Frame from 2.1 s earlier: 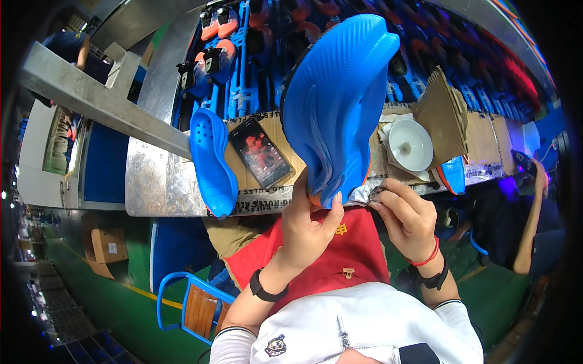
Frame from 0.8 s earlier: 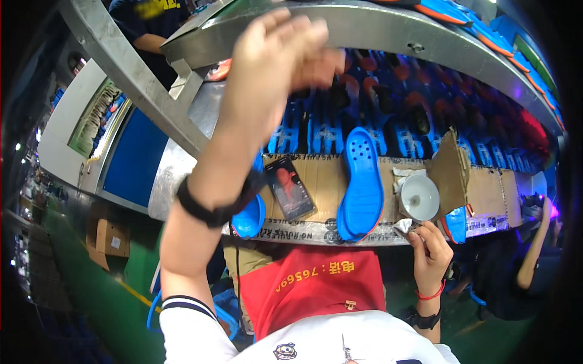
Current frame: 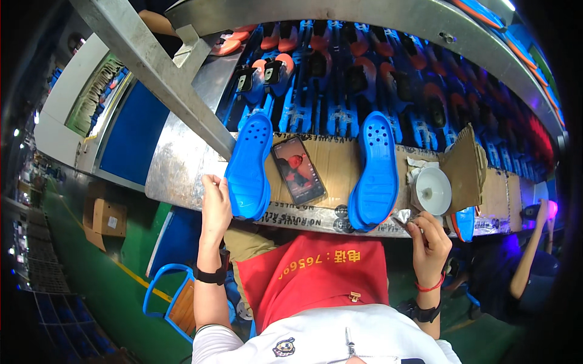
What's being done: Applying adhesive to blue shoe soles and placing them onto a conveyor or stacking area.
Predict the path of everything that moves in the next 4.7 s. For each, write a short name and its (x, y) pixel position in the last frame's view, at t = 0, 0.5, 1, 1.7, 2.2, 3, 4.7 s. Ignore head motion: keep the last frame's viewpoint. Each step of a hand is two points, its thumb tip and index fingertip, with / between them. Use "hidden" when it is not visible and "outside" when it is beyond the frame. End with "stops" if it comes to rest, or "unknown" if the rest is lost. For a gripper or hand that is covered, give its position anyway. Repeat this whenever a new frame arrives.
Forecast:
blue shoe sole: (248, 166) (291, 159) (358, 146) (374, 147) (379, 152) hidden hidden
blue shoe sole: (376, 169) (376, 169) (376, 169) (376, 169) (376, 169) (376, 169) (366, 147)
white cloth swab on a metal clip: (403, 217) (404, 217) (382, 223) (375, 226) (383, 221) (412, 219) (432, 197)
left hand: (222, 179)/(216, 178) (314, 205)/(299, 176) (350, 217)/(334, 183) (356, 219)/(339, 185) (358, 219)/(344, 187) outside (364, 209)/(340, 163)
right hand: (412, 225)/(418, 221) (414, 225)/(419, 222) (393, 234)/(399, 228) (386, 235)/(390, 230) (392, 233)/(399, 227) (421, 232)/(426, 228) (441, 209)/(445, 204)

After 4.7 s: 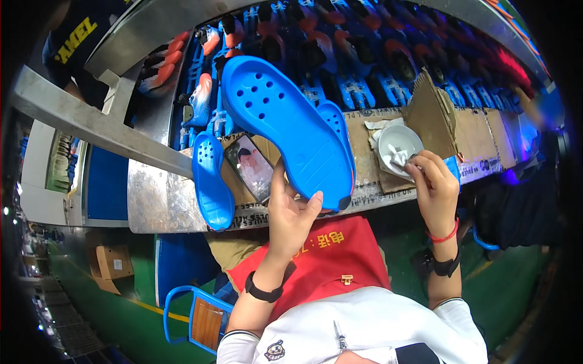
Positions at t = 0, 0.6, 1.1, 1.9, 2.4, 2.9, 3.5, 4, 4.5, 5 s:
blue shoe sole: (290, 132) (318, 112) (339, 116) (337, 119) outside hidden hidden hidden hidden hidden
blue shoe sole: (212, 180) (212, 180) (212, 180) (212, 180) (212, 180) (212, 180) (198, 170) (264, 131) (285, 121) (306, 123)
white cloth swab on a metal clip: (399, 158) (349, 202) (350, 198) (366, 189) (411, 170) (392, 182) (377, 184) (342, 207) (334, 208) (347, 200)
left hand: (322, 192)/(284, 151) (329, 202)/(291, 159) (333, 204)/(301, 160) (331, 204)/(301, 163) outside (221, 132)/(201, 105) (191, 201)/(195, 194) (304, 207)/(275, 178) (312, 210)/(291, 196) (316, 213)/(299, 201)
right hand: (413, 168)/(416, 163) (364, 211)/(368, 204) (363, 208)/(367, 197) (380, 201)/(385, 193) (424, 182)/(430, 179) (405, 188)/(411, 185) (389, 191)/(395, 186) (357, 217)/(362, 210) (351, 216)/(355, 209) (360, 212)/(364, 205)

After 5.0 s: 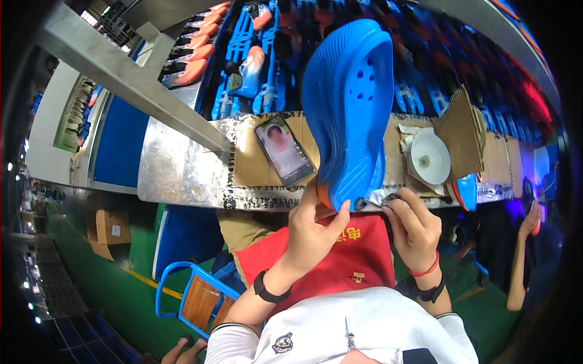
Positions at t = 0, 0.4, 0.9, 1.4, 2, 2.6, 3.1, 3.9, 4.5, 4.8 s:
blue shoe sole: (349, 114) (294, 61) hidden hidden hidden hidden hidden hidden outside outside
blue shoe sole: (378, 168) (378, 168) (378, 168) (378, 168) (334, 131) (334, 101) (350, 108) (370, 113) (346, 66) outside
white cloth swab on a metal clip: (378, 197) (401, 187) (401, 191) (404, 184) (406, 187) (367, 200) (365, 202) (381, 198) (412, 181) (421, 182)
left hand: (346, 205)/(332, 190) (322, 155)/(269, 103) outside (348, 188)/(330, 164) (342, 191)/(331, 159) (341, 203)/(312, 160) (344, 204)/(320, 163) (350, 208)/(326, 164) (349, 177)/(307, 122) outside
right hand: (388, 210)/(394, 204) (411, 200)/(416, 196) (412, 202)/(418, 198) (414, 196)/(420, 192) (416, 198)/(421, 195) (379, 214)/(386, 206) (378, 215)/(385, 208) (390, 211)/(396, 204) (422, 194)/(427, 191) (427, 195)/(434, 192)

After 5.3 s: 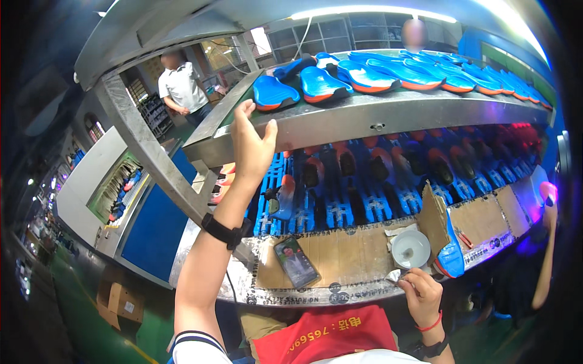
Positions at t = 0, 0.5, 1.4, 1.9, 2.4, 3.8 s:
white cloth swab on a metal clip: (394, 275) (391, 275) (390, 278) (381, 283) (378, 282) (466, 251)
left hand: (272, 120)/(247, 100) (319, 103)/(275, 78) (372, 188)/(342, 142) (306, 270)/(293, 256) (297, 305)/(290, 314) (298, 315)/(290, 323)
right hand: (403, 283)/(408, 280) (400, 283)/(405, 280) (400, 284)/(403, 280) (392, 288)/(394, 284) (386, 289)/(389, 285) (462, 248)/(467, 245)

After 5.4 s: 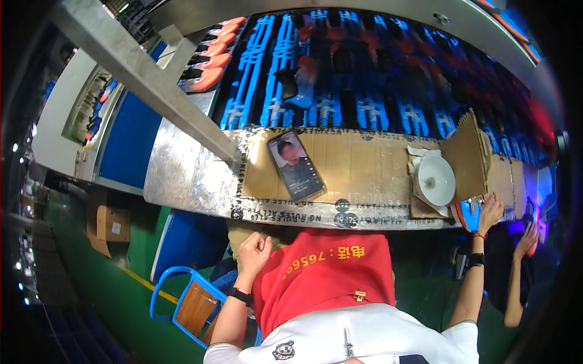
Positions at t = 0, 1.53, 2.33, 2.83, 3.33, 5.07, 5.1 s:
left hand: (269, 238)/(259, 248) (294, 237)/(292, 233) (275, 240)/(264, 239) (255, 250)/(243, 255) (258, 239)/(254, 240) (265, 236)/(261, 237) (265, 236)/(261, 237)

